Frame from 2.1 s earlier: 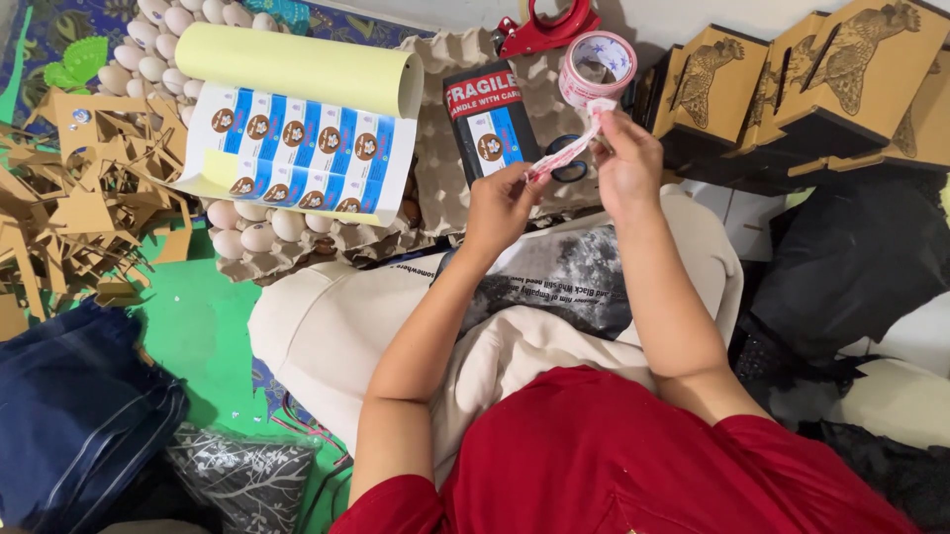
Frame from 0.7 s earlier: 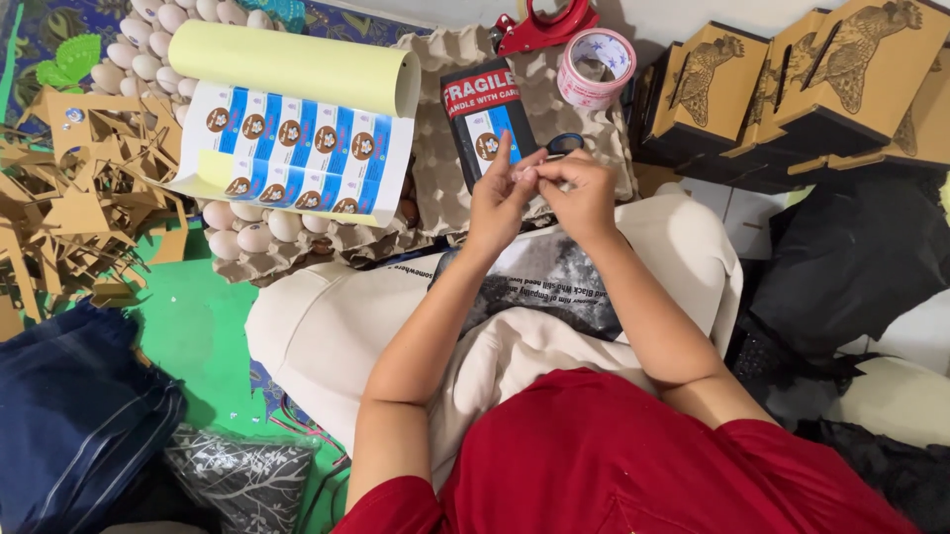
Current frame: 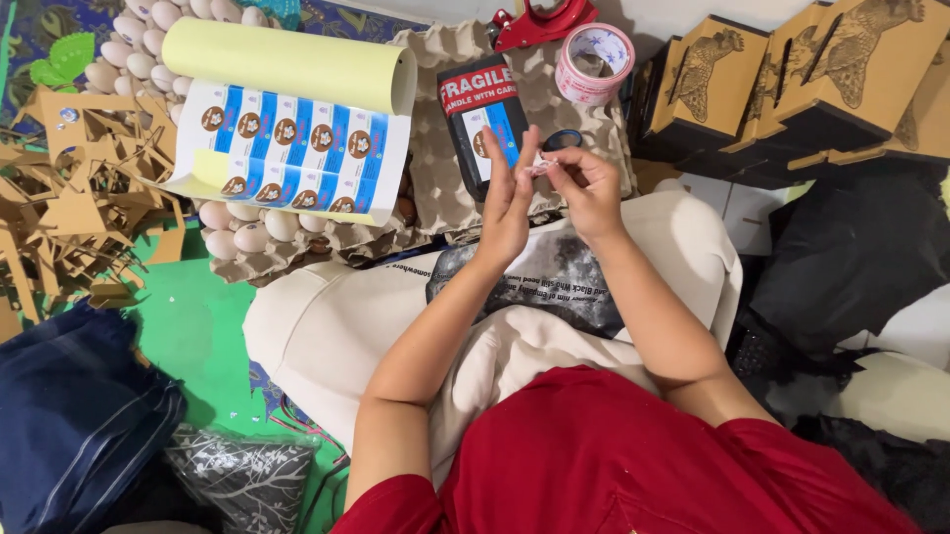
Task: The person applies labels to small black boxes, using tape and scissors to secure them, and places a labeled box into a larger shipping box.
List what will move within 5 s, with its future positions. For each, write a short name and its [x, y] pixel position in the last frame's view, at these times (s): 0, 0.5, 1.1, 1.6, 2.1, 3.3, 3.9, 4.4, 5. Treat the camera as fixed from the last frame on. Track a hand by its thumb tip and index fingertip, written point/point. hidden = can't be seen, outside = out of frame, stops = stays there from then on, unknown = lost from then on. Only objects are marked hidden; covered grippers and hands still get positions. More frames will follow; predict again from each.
black box with fragile tape and blue label: [484, 119] [484, 119] [484, 119] [484, 119] [484, 119] [487, 123] [494, 132] [502, 153] [509, 175]
pink and white tape scrap: [540, 163] [547, 157] [549, 177] [543, 174] [617, 165] [615, 173] stops
left hand: [526, 173]/[485, 126] [558, 182]/[553, 161] [546, 183]/[547, 173] [535, 181]/[531, 153] [482, 146]/[464, 122] [471, 140]/[441, 143] [480, 160]/[435, 142] [449, 150]/[457, 126] [465, 129]/[477, 148]
right hand: [544, 165]/[545, 155] [549, 166]/[551, 163] [537, 192]/[560, 155] [538, 174]/[540, 168] [617, 165]/[618, 157] [618, 175]/[627, 161] [547, 109]/[548, 78] [519, 168]/[550, 92] [566, 132]/[549, 110]

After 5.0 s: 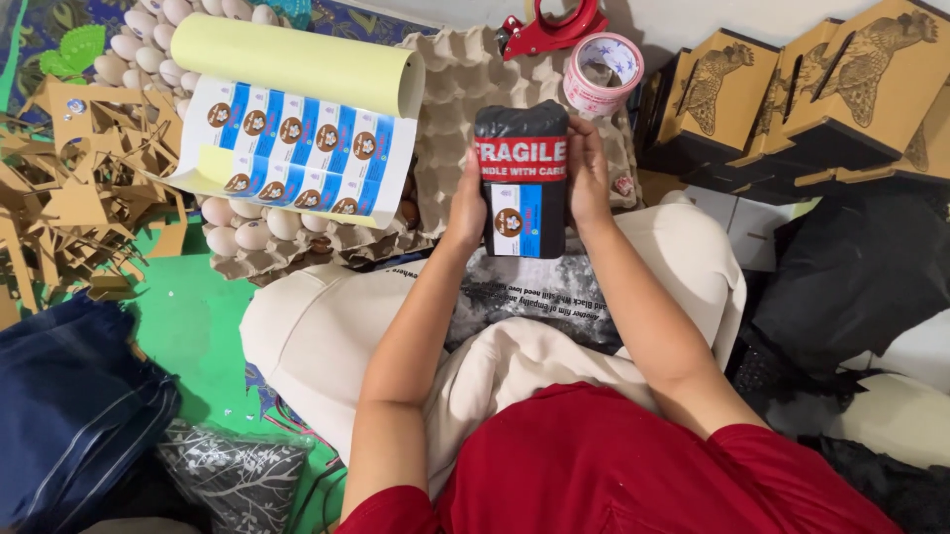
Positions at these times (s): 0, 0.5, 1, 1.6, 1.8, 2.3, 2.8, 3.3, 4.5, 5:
black box with fragile tape and blue label: [522, 179] [532, 182] [522, 178] [568, 105] [565, 106] [559, 109] [547, 121] [528, 121] [557, 132] [560, 148]
left hand: [482, 133]/[491, 152] [484, 150]/[496, 126] [466, 141]/[486, 140] [547, 208]/[508, 155] [539, 191]/[512, 177] [504, 187]/[497, 189] [476, 168]/[474, 144] [470, 161]/[470, 145] [493, 159]/[501, 148] [497, 165]/[527, 166]
right hand: [582, 139]/[566, 117] [594, 143]/[567, 126] [594, 138]/[563, 112] [604, 132]/[600, 105] [605, 130]/[595, 109] [584, 145]/[592, 109] [539, 174]/[579, 127] [548, 189]/[566, 112] [619, 141]/[621, 80] [613, 140]/[617, 105]

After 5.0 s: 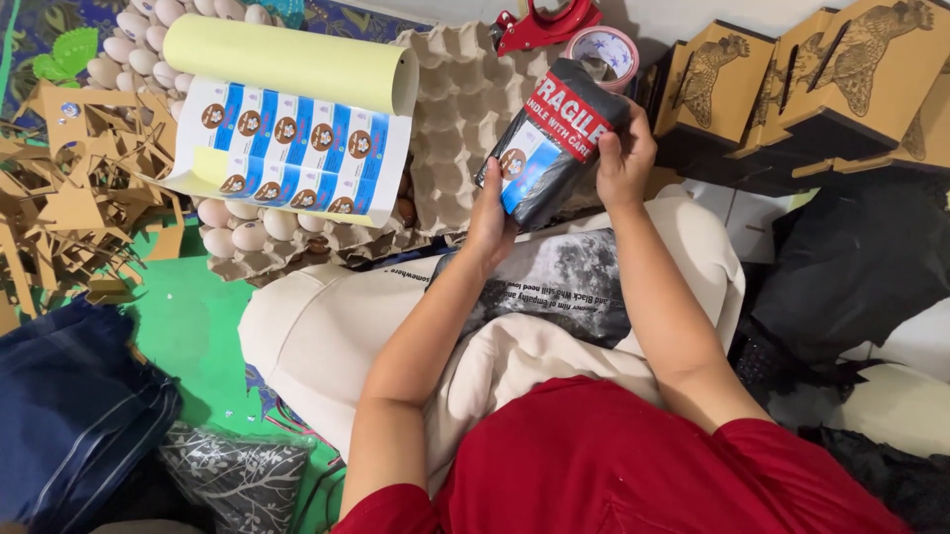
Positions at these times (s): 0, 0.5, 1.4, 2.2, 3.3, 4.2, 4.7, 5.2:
black box with fragile tape and blue label: [552, 144] [547, 143] [515, 148] [530, 158] [500, 96] [578, 81] [556, 75] [455, 42]
curled sheet of blue labels with yellow backing: [292, 122] [292, 122] [292, 122] [292, 122] [292, 122] [279, 129] [227, 147] [200, 172]
left hand: [489, 163]/[520, 163] [451, 166]/[476, 151] [424, 139]/[434, 121] [446, 156]/[460, 150] [475, 133]/[478, 148] [392, 174]/[356, 107] [306, 172]/[268, 111] [273, 200]/[275, 159]
right hand: [604, 136]/[608, 100] [654, 115]/[605, 113] [601, 128]/[587, 113] [607, 129]/[597, 128] [575, 159]/[602, 95] [564, 156]/[583, 124] [561, 146]/[562, 113] [500, 69]/[501, 65]

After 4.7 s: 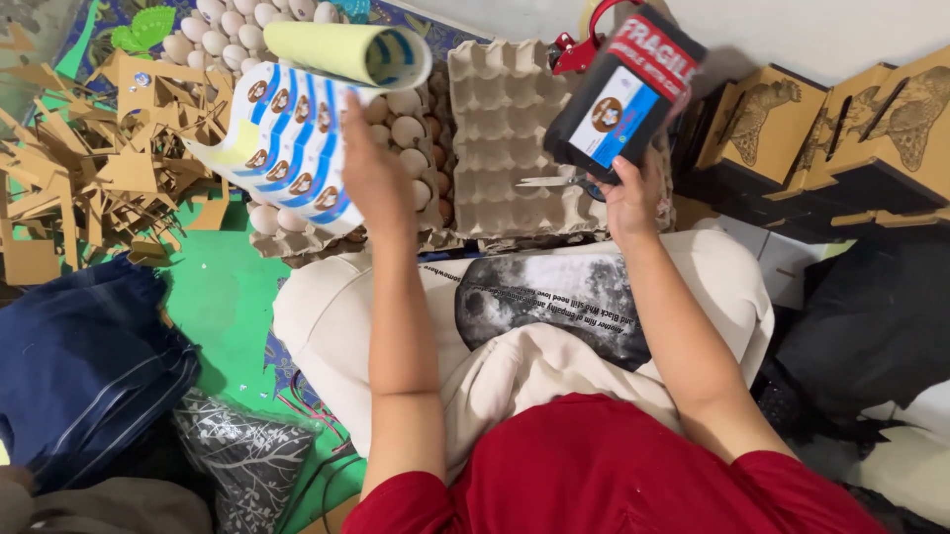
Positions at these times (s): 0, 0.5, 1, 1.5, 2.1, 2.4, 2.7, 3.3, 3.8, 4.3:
black box with fragile tape and blue label: [623, 95] [528, 52] [486, 57] [487, 56] [505, 57] [502, 55] [507, 58] [513, 58] [471, 40] [465, 58]
curled sheet of blue labels with yellow backing: [307, 123] [280, 143] [295, 143] stops
left hand: [372, 156]/[349, 94] [339, 179]/[347, 141] [401, 202]/[379, 208] [409, 175]/[369, 159] [412, 175]/[369, 156] [416, 161]/[363, 130] [430, 163]/[389, 127] [445, 162]/[408, 124] stops
right hand: [619, 163]/[623, 132] [568, 83]/[568, 79] [541, 41]/[537, 35] [521, 98]/[525, 32] [520, 91]/[543, 10] [477, 111]/[497, 13] [496, 94]/[454, 41] [448, 108]/[531, 51] [494, 114]/[497, 3] [504, 103]/[509, 43]

